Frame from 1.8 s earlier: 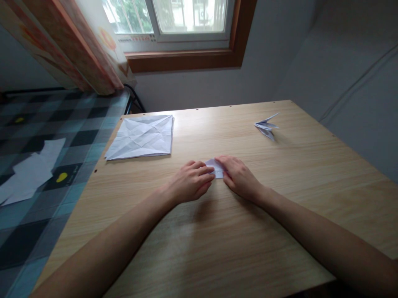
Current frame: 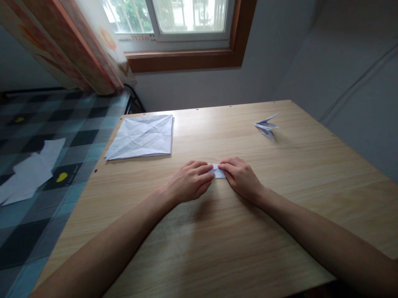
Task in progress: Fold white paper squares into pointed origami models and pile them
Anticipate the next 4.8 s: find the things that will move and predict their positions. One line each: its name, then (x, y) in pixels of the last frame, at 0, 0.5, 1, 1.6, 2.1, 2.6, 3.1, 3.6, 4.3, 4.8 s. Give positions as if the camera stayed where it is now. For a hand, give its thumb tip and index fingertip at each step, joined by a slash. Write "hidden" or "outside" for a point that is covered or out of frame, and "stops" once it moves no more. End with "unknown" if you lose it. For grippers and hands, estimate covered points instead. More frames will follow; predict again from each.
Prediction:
white origami paper crane: (217, 171) (214, 171) (217, 171) (214, 170) (212, 171) (213, 170) (220, 180) (217, 167) (204, 159) (204, 155)
left hand: (211, 182)/(214, 179) (212, 180)/(215, 178) (211, 180)/(214, 178) (211, 177)/(212, 175) (209, 174)/(210, 173) (210, 175)/(209, 175) (205, 177)/(211, 178) (206, 165)/(202, 147) (202, 160)/(194, 151) (205, 160)/(201, 160)
right hand: (222, 170)/(216, 169) (218, 173)/(212, 170) (223, 171)/(224, 173) (214, 180)/(214, 171) (217, 178)/(213, 175) (221, 177)/(219, 181) (220, 167)/(214, 168) (217, 166)/(218, 170) (204, 162)/(205, 159) (205, 159)/(213, 156)

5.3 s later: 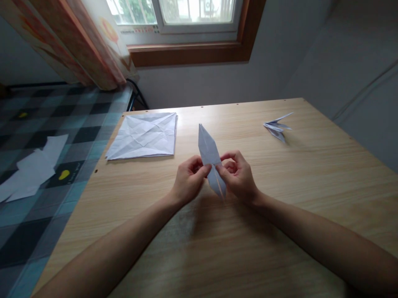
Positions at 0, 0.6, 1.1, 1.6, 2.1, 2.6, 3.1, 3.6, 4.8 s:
white origami paper crane: (211, 161) (212, 161) (212, 160) (205, 158) (210, 169) (212, 173) (209, 172) (209, 170) (209, 177)
left hand: (212, 167)/(209, 168) (213, 167)/(212, 168) (212, 165)/(210, 172) (215, 168)/(209, 163) (216, 170)/(213, 168) (216, 171)/(212, 167) (211, 166)/(207, 168) (209, 163)/(204, 165) (210, 166)/(199, 158)
right hand: (216, 166)/(221, 160) (216, 168)/(217, 166) (217, 171)/(211, 171) (217, 174)/(216, 164) (215, 166)/(216, 163) (215, 166)/(217, 169) (211, 171)/(215, 170) (210, 180)/(213, 171) (217, 181)/(217, 158)

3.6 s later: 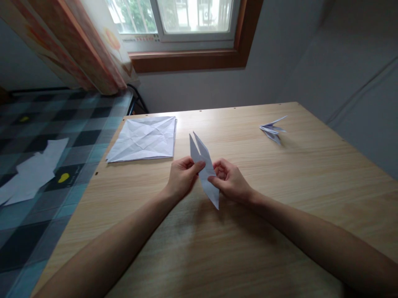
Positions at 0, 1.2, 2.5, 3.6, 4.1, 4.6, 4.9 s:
white origami paper crane: (206, 171) (206, 177) (210, 177) (214, 186) stops
left hand: (206, 163)/(202, 166) (207, 167)/(196, 159) (210, 170)/(201, 158) (208, 178)/(210, 177) (207, 177)/(209, 160) (213, 180)/(215, 178) (212, 181)/(213, 175)
right hand: (207, 180)/(210, 171) (213, 180)/(213, 158) (213, 173)/(215, 168) (220, 179)/(221, 182) (220, 177)/(223, 170) (218, 174)/(216, 158) (218, 173)/(220, 154)

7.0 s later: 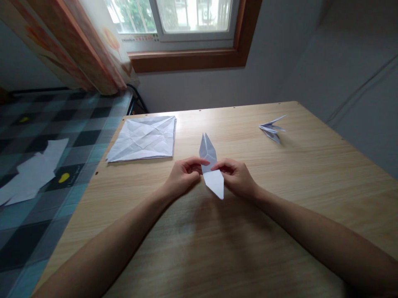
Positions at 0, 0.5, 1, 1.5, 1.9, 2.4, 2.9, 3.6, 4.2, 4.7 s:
white origami paper crane: (211, 167) (209, 157) (212, 161) (212, 163) (207, 167) (210, 161) (212, 160) (213, 161) (212, 160) (211, 165)
left hand: (202, 177)/(209, 166) (209, 172)/(202, 152) (213, 175)/(214, 162) (212, 173)/(214, 165) (209, 167)/(205, 171) (210, 168)/(202, 161) (212, 171)/(210, 173) (213, 172)/(207, 168) (212, 173)/(205, 163) (212, 172)/(208, 176)
right hand: (214, 173)/(212, 171) (213, 171)/(216, 157) (210, 171)/(220, 176) (213, 168)/(217, 173) (209, 177)/(214, 177) (210, 174)/(217, 173) (209, 179)/(214, 175) (211, 172)/(215, 169) (213, 172)/(218, 169) (213, 171)/(215, 175)

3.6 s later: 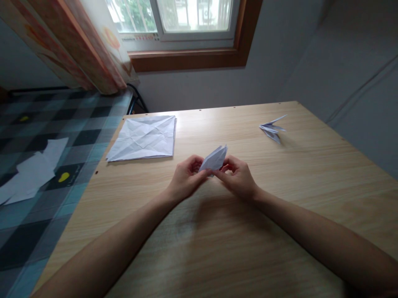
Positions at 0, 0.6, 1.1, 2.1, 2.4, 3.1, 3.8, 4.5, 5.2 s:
white origami paper crane: (213, 161) (212, 160) (211, 165) (208, 175) (209, 177) (208, 177) (207, 178) stops
left hand: (213, 172)/(207, 168) (212, 173)/(205, 162) (212, 172)/(209, 176) (212, 168)/(212, 166) (215, 174)/(215, 169) (217, 180)/(215, 172) (216, 178)/(213, 172) (214, 173)/(209, 175) (213, 173)/(211, 175)
right hand: (212, 172)/(215, 169) (213, 171)/(219, 169) (213, 171)/(215, 175) (217, 172)/(217, 158) (218, 175)/(218, 161) (217, 176)/(215, 167) (219, 173)/(220, 174) (215, 170)/(215, 174) (218, 169)/(216, 171)

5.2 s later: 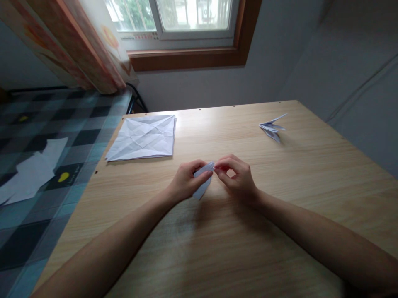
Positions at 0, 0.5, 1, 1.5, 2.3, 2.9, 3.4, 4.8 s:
white origami paper crane: (203, 179) (203, 181) (202, 181) (207, 176) (212, 172) (212, 169) (210, 170) (211, 153)
left hand: (212, 172)/(210, 174) (212, 172)/(212, 174) (211, 173)/(206, 178) (215, 175)/(211, 170) (218, 180)/(210, 173) (214, 176)/(204, 170) (204, 171)/(207, 158) (191, 156)/(182, 151)
right hand: (217, 169)/(215, 170) (215, 173)/(215, 174) (212, 172)/(213, 173) (217, 164)/(218, 169) (217, 167)/(222, 169) (212, 176)/(214, 165) (218, 166)/(215, 165) (239, 150)/(244, 146)

